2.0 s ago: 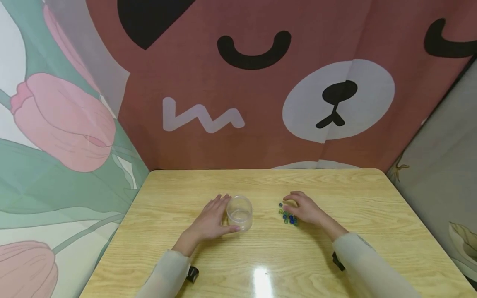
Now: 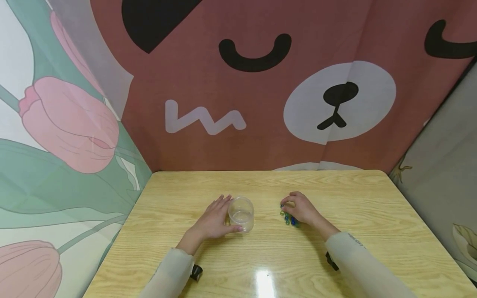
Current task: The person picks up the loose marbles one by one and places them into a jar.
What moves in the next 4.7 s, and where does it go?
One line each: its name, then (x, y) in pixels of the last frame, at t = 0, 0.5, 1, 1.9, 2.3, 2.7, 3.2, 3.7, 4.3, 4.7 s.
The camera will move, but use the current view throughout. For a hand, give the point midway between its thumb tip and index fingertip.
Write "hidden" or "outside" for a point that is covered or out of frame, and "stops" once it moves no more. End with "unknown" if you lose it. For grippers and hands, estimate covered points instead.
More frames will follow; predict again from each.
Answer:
pale blue glass marble: (282, 206) (282, 205) (282, 204) (282, 199) (280, 198) (276, 197) (270, 200) (263, 202) (256, 204) (253, 204)
right hand: (284, 207) (284, 208) (284, 205) (284, 199) (282, 198) (278, 198) (271, 200) (264, 203) (257, 204) (253, 205)

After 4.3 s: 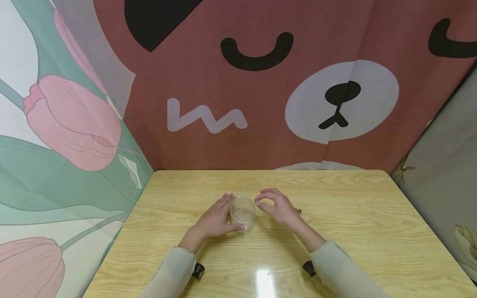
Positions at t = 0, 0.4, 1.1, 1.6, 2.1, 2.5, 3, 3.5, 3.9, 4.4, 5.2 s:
pale blue glass marble: (257, 203) (254, 204) (249, 207) (247, 208) (246, 210) (244, 218) stops
right hand: (258, 203) (254, 204) (251, 207) (248, 208) (247, 209) (246, 209) (248, 207) (257, 201) (268, 198) (284, 196) (301, 201)

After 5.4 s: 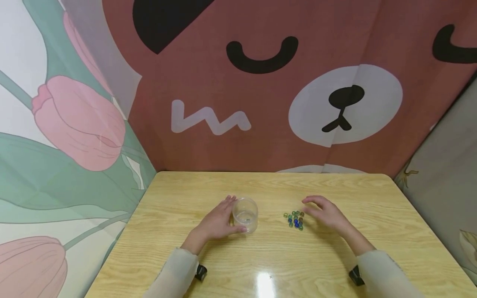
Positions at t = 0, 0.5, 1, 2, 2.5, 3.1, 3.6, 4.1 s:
amber glass marble: (302, 214) (302, 214) (302, 214) (302, 214) (302, 214) (302, 213) (302, 209) (301, 204)
right hand: (306, 205) (307, 210) (305, 213) (304, 215) (304, 216) (304, 216) (304, 210) (303, 204)

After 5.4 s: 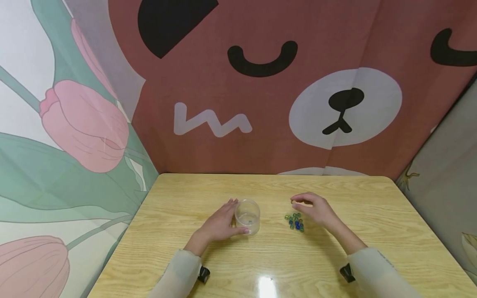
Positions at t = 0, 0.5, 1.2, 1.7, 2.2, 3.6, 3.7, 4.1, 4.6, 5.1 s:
amber glass marble: (292, 201) (287, 201) (279, 200) (273, 201) (267, 202) (256, 207) (255, 208) (253, 209) (252, 210) hidden
right hand: (294, 203) (289, 203) (280, 202) (274, 202) (267, 203) (256, 209) stops

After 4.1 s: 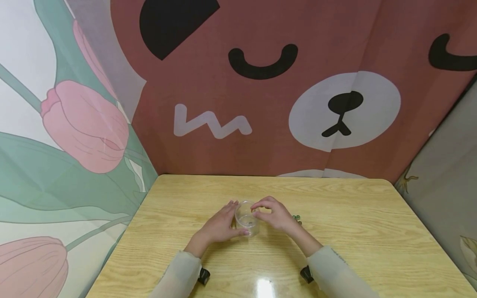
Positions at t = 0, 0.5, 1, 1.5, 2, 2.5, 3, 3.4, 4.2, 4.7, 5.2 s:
right hand: (253, 212) (253, 213) (252, 213) (253, 212) (259, 208) (273, 204) (289, 204) (299, 208) (300, 214) stops

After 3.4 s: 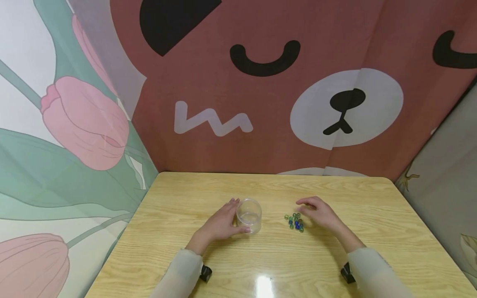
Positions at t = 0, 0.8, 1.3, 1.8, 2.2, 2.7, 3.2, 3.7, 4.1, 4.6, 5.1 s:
pale green glass marble: (299, 214) (299, 214) (299, 214) (299, 214) (298, 214) (298, 214) (299, 214) (299, 209) (299, 205) (298, 203) (293, 202)
right hand: (300, 206) (301, 212) (301, 214) (300, 215) (300, 215) (300, 215) (301, 216) (302, 210) (301, 207) (300, 204) (296, 203)

